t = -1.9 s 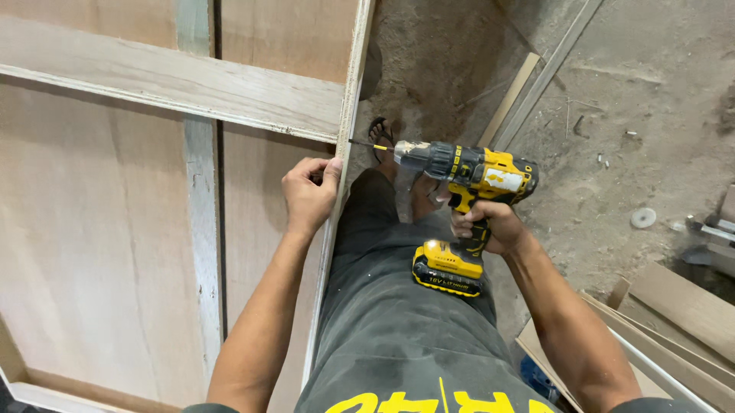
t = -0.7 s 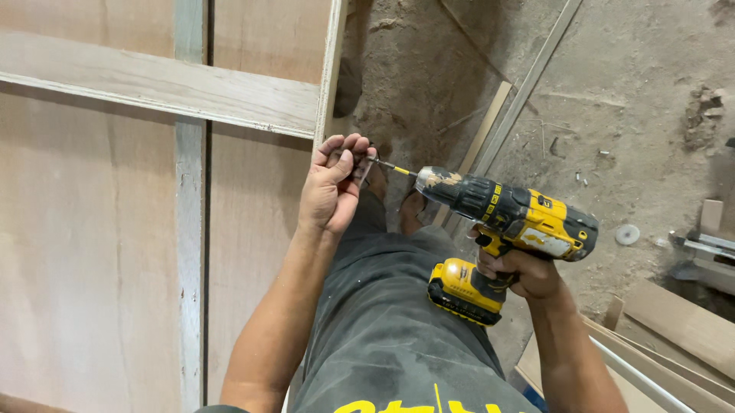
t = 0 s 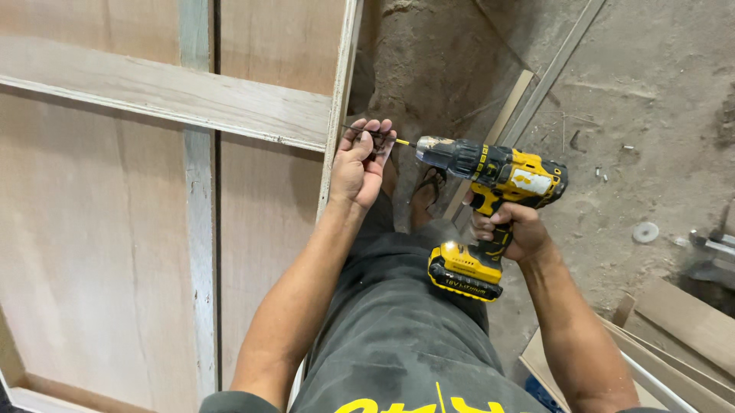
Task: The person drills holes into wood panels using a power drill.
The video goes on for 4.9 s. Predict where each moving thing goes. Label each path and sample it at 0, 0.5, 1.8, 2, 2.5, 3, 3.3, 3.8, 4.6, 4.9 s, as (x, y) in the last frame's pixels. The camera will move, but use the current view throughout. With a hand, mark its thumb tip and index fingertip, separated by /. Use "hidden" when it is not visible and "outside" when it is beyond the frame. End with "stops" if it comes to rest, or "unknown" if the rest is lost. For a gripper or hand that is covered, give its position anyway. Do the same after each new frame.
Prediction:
yellow and black cordless drill: (496, 186) (498, 183) (478, 173) (472, 171) (467, 169) (571, 237) (602, 213) outside outside outside
handful of black screws: (373, 146) (372, 147) hidden hidden hidden hidden outside outside outside outside
left hand: (367, 131)/(365, 121) (366, 132)/(364, 123) (332, 173)/(330, 177) (331, 173)/(330, 178) (333, 169)/(320, 167) (322, 97)/(316, 77) outside outside outside outside
right hand: (501, 222)/(471, 199) (503, 219)/(477, 200) (478, 206)/(466, 199) (471, 206)/(455, 195) (469, 203)/(457, 192) (559, 266)/(552, 257) (586, 245)/(565, 215) (635, 9)/outside outside outside

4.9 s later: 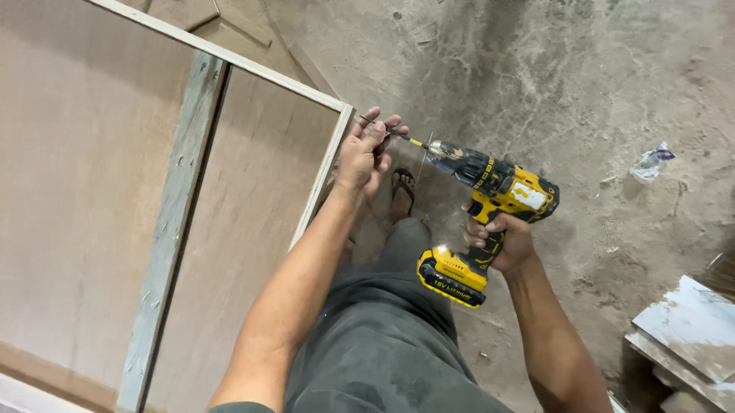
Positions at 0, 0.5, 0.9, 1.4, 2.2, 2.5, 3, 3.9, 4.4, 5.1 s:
yellow and black cordless drill: (493, 198) (487, 188) (485, 189) (477, 182) (454, 172) (455, 168) (278, 121) (317, 244) outside outside
black screw: (369, 120) (361, 120) (362, 122) (357, 118) (354, 116) (351, 113) hidden hidden hidden hidden
left hand: (380, 122)/(378, 112) (373, 121)/(373, 113) (364, 132)/(373, 129) (346, 132)/(334, 134) (347, 136)/(334, 141) (348, 132)/(333, 136) (199, 189)/(193, 200) (331, 399)/(330, 387) outside outside
right hand: (494, 231)/(481, 218) (491, 220)/(472, 206) (486, 227)/(457, 203) (474, 218)/(453, 197) (455, 209)/(429, 188) (450, 204)/(430, 188) (314, 145)/(307, 146) (341, 256)/(340, 253) (191, 406)/(183, 407) outside

